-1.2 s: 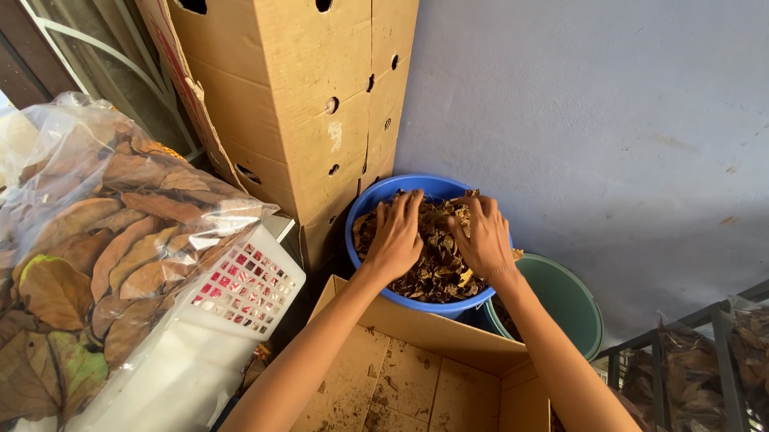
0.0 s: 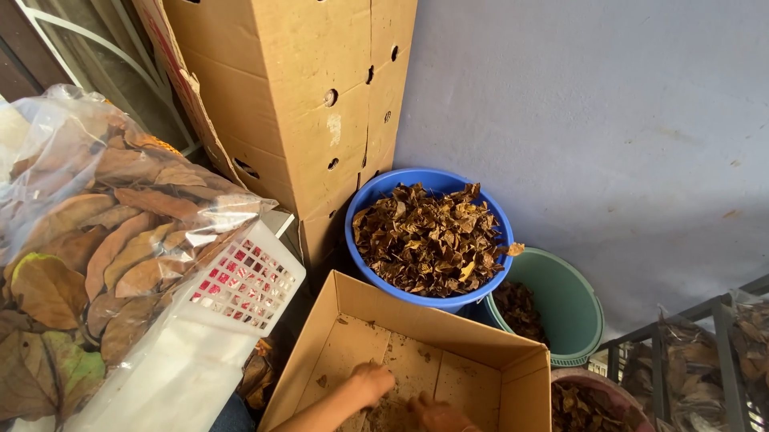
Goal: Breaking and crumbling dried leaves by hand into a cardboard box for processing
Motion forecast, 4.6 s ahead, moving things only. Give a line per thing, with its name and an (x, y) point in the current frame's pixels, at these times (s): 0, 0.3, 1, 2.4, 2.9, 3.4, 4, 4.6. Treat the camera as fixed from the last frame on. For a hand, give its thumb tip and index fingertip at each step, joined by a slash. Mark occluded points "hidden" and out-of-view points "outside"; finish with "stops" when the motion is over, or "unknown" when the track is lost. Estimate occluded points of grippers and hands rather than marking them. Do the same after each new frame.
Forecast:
dried leaf crumbs: (392, 412) (373, 414) (390, 415) (390, 409) (382, 414) (387, 422) stops
left hand: (369, 396)/(367, 395) (369, 376)/(364, 374) (413, 365)/(390, 366) (366, 375)/(357, 376) (367, 381)/(359, 385) (368, 389)/(360, 389) (359, 410)/(367, 401) outside/(351, 406)

